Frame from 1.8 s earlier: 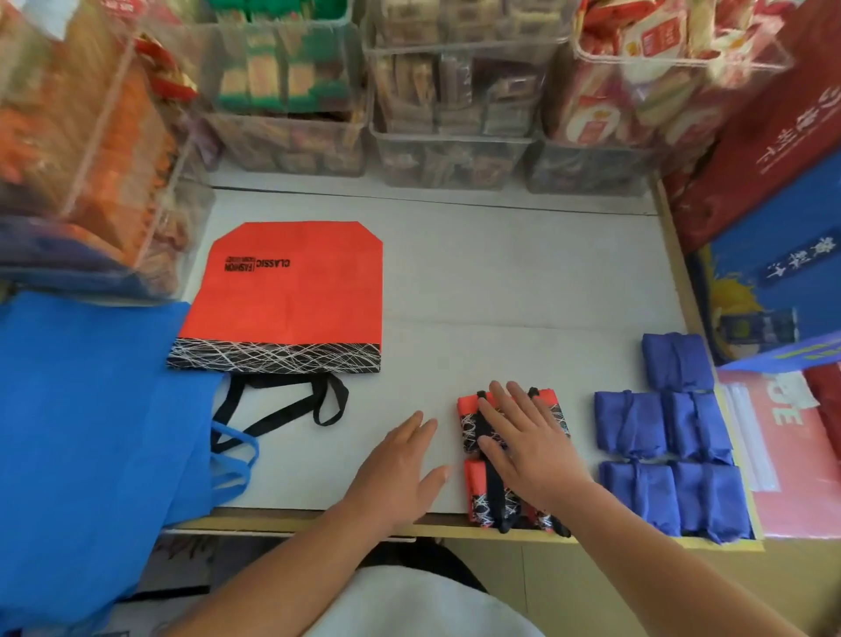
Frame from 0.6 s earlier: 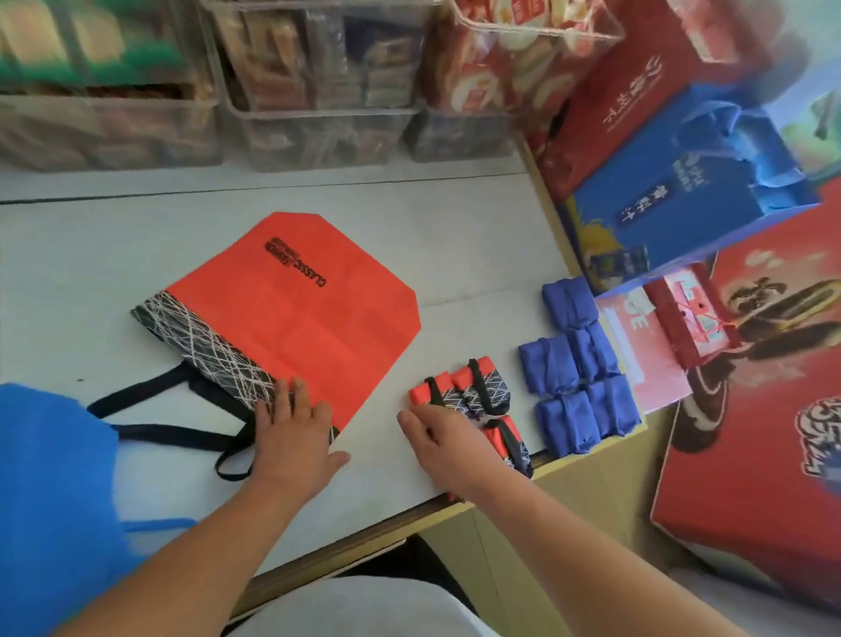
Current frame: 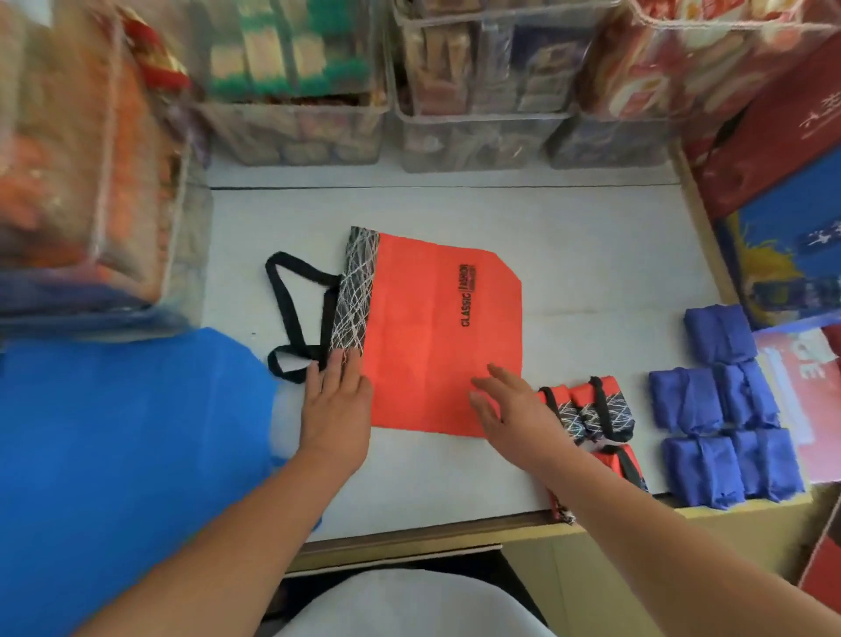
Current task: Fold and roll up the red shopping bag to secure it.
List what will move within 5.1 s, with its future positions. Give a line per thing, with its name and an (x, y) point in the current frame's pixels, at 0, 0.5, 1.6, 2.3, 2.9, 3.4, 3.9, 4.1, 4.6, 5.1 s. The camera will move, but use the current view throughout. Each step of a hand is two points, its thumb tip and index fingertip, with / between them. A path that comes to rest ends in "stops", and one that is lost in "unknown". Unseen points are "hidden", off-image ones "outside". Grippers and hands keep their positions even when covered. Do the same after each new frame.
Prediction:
red shopping bag with black handles: (427, 335) (421, 362) (385, 405) (394, 366) (382, 359) (381, 353) (393, 360) (394, 360) (409, 372) (411, 381)
left hand: (348, 413)/(364, 375) (428, 460)/(389, 411) (328, 433)/(315, 450) (309, 391)/(305, 382) (335, 436)/(342, 383) (317, 383)/(312, 373) (324, 388)/(305, 358) (342, 397)/(317, 380) (390, 444)/(376, 440) (395, 480)/(385, 446)
right hand: (474, 399)/(476, 384) (429, 421)/(435, 442) (499, 514)/(451, 405) (465, 335)/(482, 343) (402, 394)/(401, 358) (453, 346)/(459, 348) (446, 324)/(477, 316) (443, 310)/(463, 299) (400, 387)/(408, 327) (403, 392)/(409, 327)

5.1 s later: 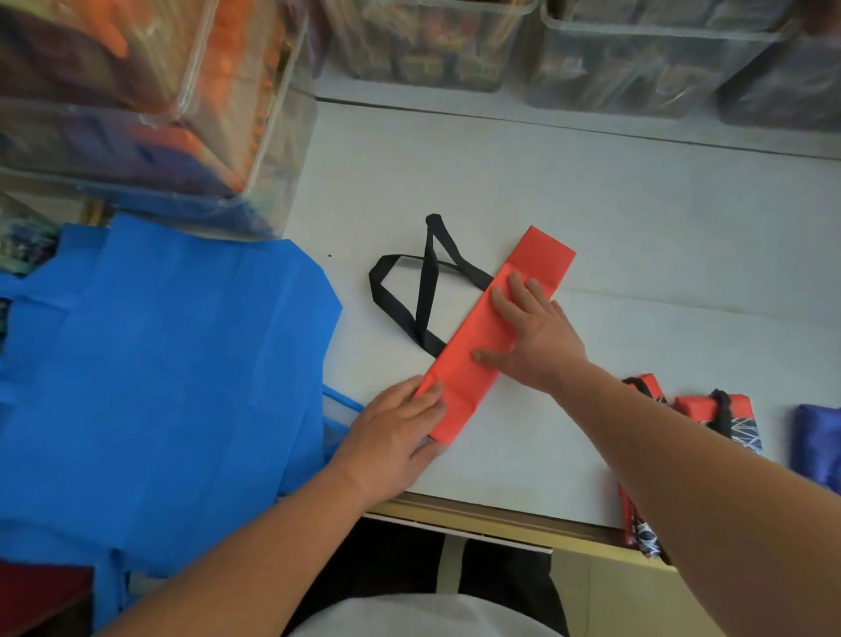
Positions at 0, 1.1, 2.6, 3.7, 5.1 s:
red shopping bag with black handles: (489, 339) (491, 339) (477, 364) (486, 367) (480, 357)
left hand: (445, 443)/(441, 406) (500, 337)/(496, 305) (487, 352)/(444, 335) (382, 419)/(408, 406) (409, 398)/(419, 383)
right hand: (474, 352)/(496, 282) (524, 313)/(507, 299) (487, 341)/(480, 346) (465, 369)/(478, 327) (455, 368)/(465, 321)

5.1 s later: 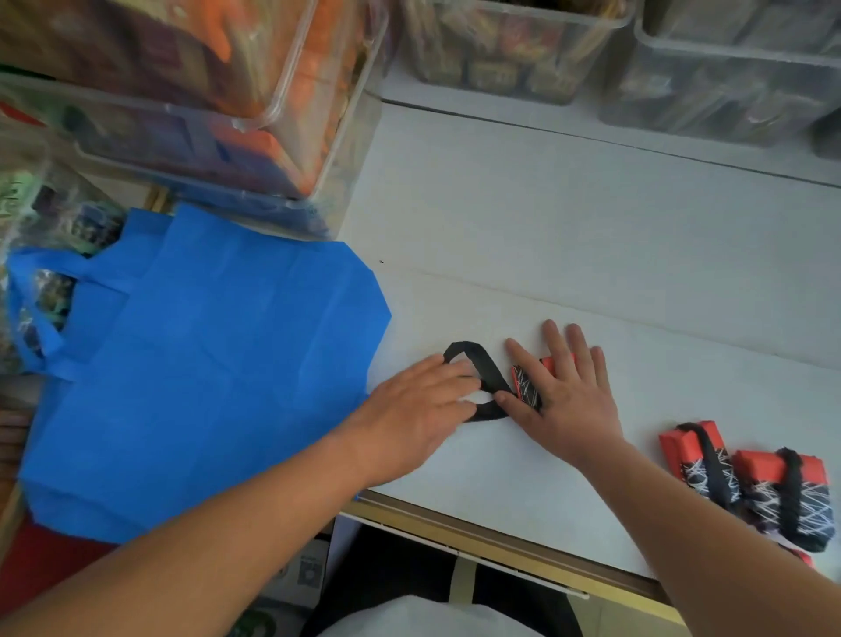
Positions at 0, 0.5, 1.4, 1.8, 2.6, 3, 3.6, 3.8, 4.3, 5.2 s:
red shopping bag with black handles: (531, 385) (538, 384) (545, 387) (546, 379) (545, 377) (548, 375) (547, 373) (546, 374) (549, 374) (571, 376)
left hand: (455, 419)/(466, 405) (479, 442)/(472, 429) (455, 392)/(448, 404) (444, 421)/(459, 427) (457, 459)/(456, 436) (472, 450)/(463, 437) (474, 369)/(472, 389) (504, 410)/(487, 412) (473, 365)/(472, 380) (513, 363)/(509, 394)
right hand: (503, 392)/(515, 343) (512, 395)/(518, 340) (485, 402)/(524, 348) (489, 401)/(524, 340) (498, 393)/(523, 342) (498, 393)/(522, 342) (490, 393)/(523, 338) (498, 392)/(523, 342) (506, 387)/(523, 346) (561, 361)/(600, 354)

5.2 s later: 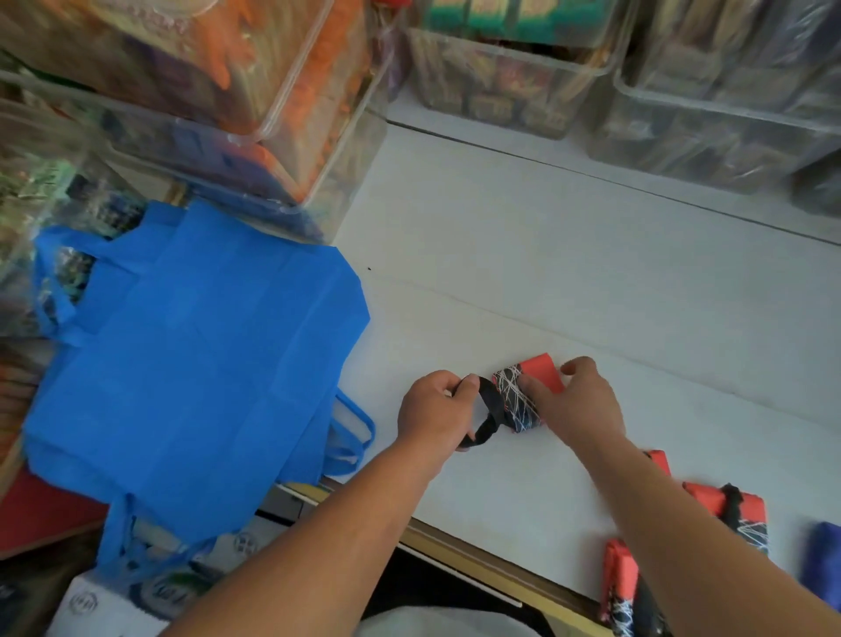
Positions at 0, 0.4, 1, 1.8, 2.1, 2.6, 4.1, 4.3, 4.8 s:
red shopping bag with black handles: (528, 391) (555, 394) (698, 497) (709, 556) (778, 599) (739, 599) (789, 562) (771, 548) (754, 550)
left hand: (473, 373)/(467, 402) (470, 383)/(463, 410) (666, 468)/(686, 502) (747, 616)/(701, 571) outside/(739, 594) (702, 586)/(713, 562) outside/(834, 544) (839, 575)/outside (797, 538)/(779, 511)
right hand: (522, 376)/(562, 374) (554, 400)/(570, 384) (688, 557)/(742, 526) (718, 607)/(737, 601) outside outside outside outside outside/(792, 561)

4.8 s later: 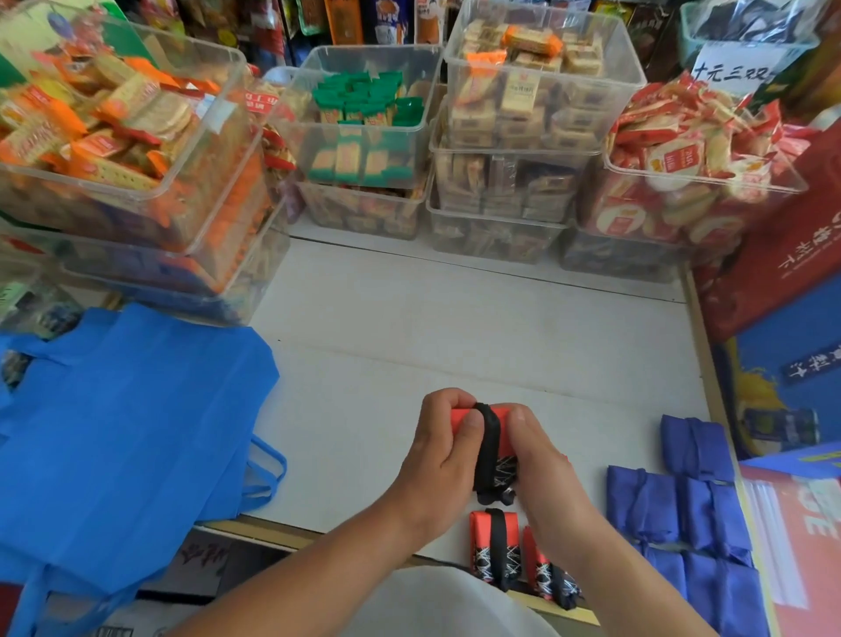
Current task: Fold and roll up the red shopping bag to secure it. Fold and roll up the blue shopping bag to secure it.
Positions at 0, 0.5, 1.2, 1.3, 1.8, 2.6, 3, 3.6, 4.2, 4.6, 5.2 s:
red shopping bag with black handles: (488, 443) (537, 421) (527, 415) (529, 417) (527, 425) stops
blue shopping bag: (129, 436) (129, 436) (129, 436) (129, 436) (129, 436) (139, 427) (186, 417) (351, 405) (325, 429) (336, 444) (345, 449)
left hand: (473, 411)/(474, 406) (451, 428)/(445, 417) (407, 492)/(408, 486) (404, 497)/(406, 491) (342, 496)/(343, 485) (187, 512)/(180, 509) (221, 482)/(216, 489) (274, 469)/(280, 459) (216, 424)/(194, 381) (251, 463)/(267, 421) (247, 507)/(267, 454)
right hand: (503, 412)/(475, 425) (537, 403)/(545, 391) (485, 456)/(491, 451) (484, 454)/(494, 451) (428, 464)/(428, 454) (226, 479)/(219, 485) (258, 464)/(260, 451) (369, 471)/(383, 474) (410, 427)/(424, 444) (406, 423)/(431, 391) (367, 476)/(391, 439)

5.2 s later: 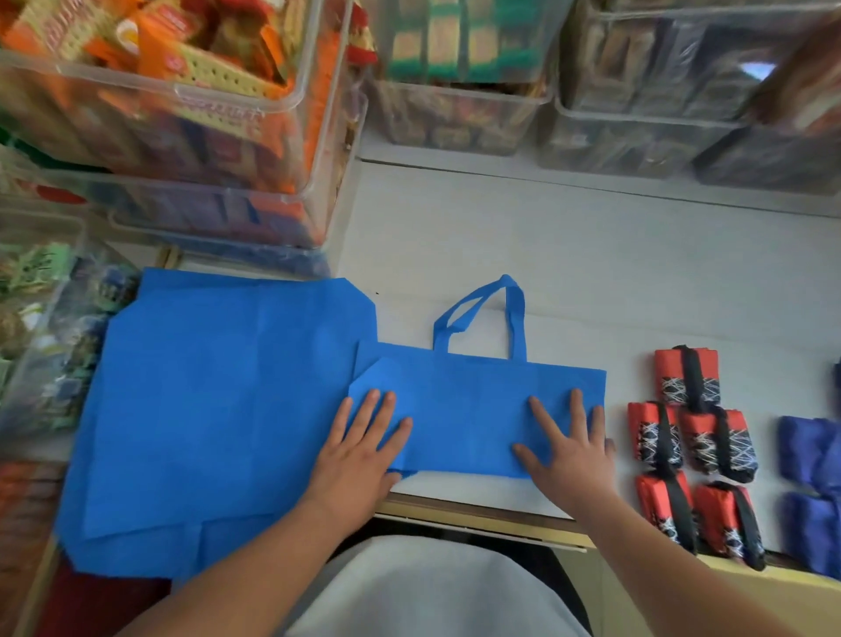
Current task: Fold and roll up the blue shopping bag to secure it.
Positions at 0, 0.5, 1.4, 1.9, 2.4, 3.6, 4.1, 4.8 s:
blue shopping bag: (476, 414) (483, 408) (496, 358) (506, 350) (498, 326) (502, 372) (504, 386) (487, 383)
left hand: (388, 485)/(395, 426) (416, 451)/(415, 399) (421, 338)/(400, 339) (399, 358)/(421, 342) (445, 379)/(434, 348) (527, 363)/(515, 332) (486, 359)/(496, 334) (468, 398)/(475, 360)
right hand: (517, 445)/(533, 402) (509, 469)/(508, 433) (575, 354)/(595, 359) (585, 321)/(620, 318) (521, 318)/(550, 287) (517, 394)/(515, 414) (510, 375)/(522, 381) (484, 337)/(472, 306)

